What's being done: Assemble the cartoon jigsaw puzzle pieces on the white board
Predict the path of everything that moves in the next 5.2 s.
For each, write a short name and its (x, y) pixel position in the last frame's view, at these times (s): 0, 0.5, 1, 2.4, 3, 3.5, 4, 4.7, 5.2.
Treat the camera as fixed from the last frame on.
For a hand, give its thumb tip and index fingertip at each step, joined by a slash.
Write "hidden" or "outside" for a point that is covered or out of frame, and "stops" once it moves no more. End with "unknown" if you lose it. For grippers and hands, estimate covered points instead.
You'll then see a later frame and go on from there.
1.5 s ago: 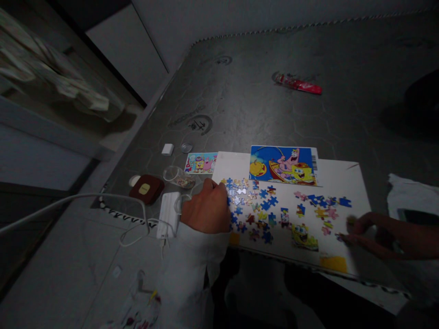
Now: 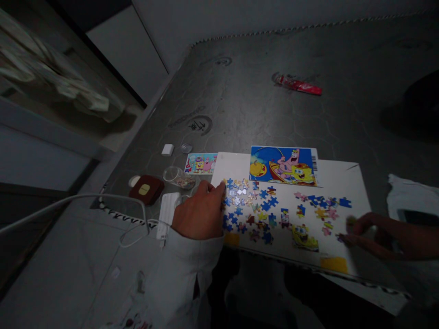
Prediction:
left hand: (214, 205)/(224, 185) (215, 202)/(223, 194) (214, 206)/(224, 192) (218, 220)/(229, 192) (218, 213)/(227, 186) (220, 221)/(230, 200) (221, 220)/(232, 197) (219, 217)/(228, 193) (220, 216)/(227, 187)
right hand: (332, 228)/(347, 231) (348, 239)/(351, 237) (346, 236)/(350, 237) (335, 226)/(352, 230) (352, 237)/(351, 236) (331, 232)/(347, 231) (348, 240)/(354, 238) (351, 239)/(354, 238) (335, 231)/(352, 235)

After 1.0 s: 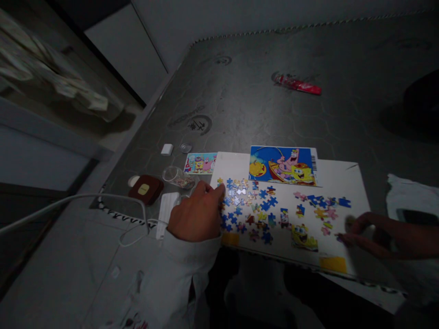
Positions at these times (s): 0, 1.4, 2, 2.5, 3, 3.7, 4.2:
left hand: (213, 206)/(223, 191) (218, 220)/(229, 191) (218, 213)/(227, 186) (220, 221)/(230, 200) (220, 220)/(231, 196) (218, 216)/(227, 193) (219, 215)/(227, 187)
right hand: (345, 236)/(349, 236) (335, 225)/(351, 229) (351, 237)/(351, 235) (330, 232)/(347, 230) (347, 239)/(353, 238) (350, 239)/(353, 238) (334, 231)/(351, 235)

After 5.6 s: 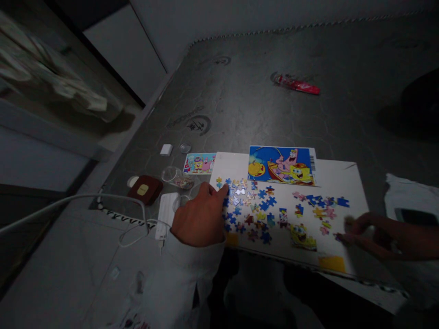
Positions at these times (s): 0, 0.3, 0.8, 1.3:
left hand: (217, 221)/(226, 187) (225, 230)/(236, 193) (228, 233)/(234, 188) (227, 226)/(237, 190)
right hand: (330, 227)/(349, 233) (341, 234)/(350, 235) (336, 227)/(356, 230) (331, 227)/(349, 232)

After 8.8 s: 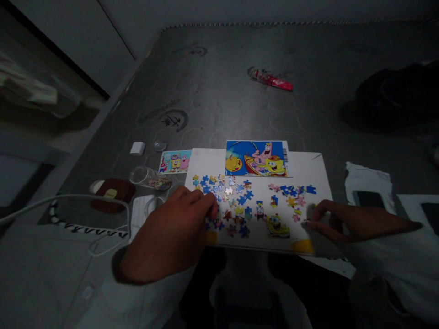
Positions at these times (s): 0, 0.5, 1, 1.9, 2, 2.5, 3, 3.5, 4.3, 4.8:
left hand: (192, 221)/(208, 220) (223, 229)/(236, 226) (250, 241)/(264, 218) (241, 241)/(255, 216) (242, 241)/(256, 215) (238, 245)/(258, 218) (244, 245)/(260, 217) (243, 242)/(259, 216) (241, 246)/(259, 217) (237, 254)/(258, 222)
right hand: (300, 218)/(312, 220) (294, 227)/(297, 223) (284, 238)/(285, 226) (290, 239)/(284, 226) (287, 241)/(279, 226) (276, 241)/(268, 219) (285, 239)/(264, 221) (279, 241)/(262, 219) (278, 236)/(264, 221) unknown

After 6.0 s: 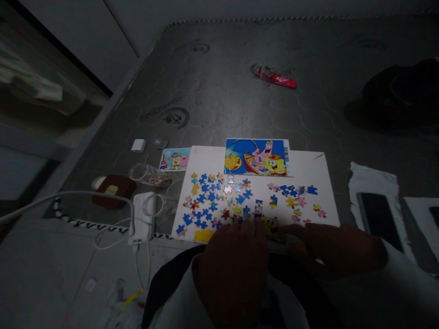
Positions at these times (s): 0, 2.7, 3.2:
left hand: (238, 249)/(256, 223) (223, 248)/(242, 229) (200, 232)/(214, 219)

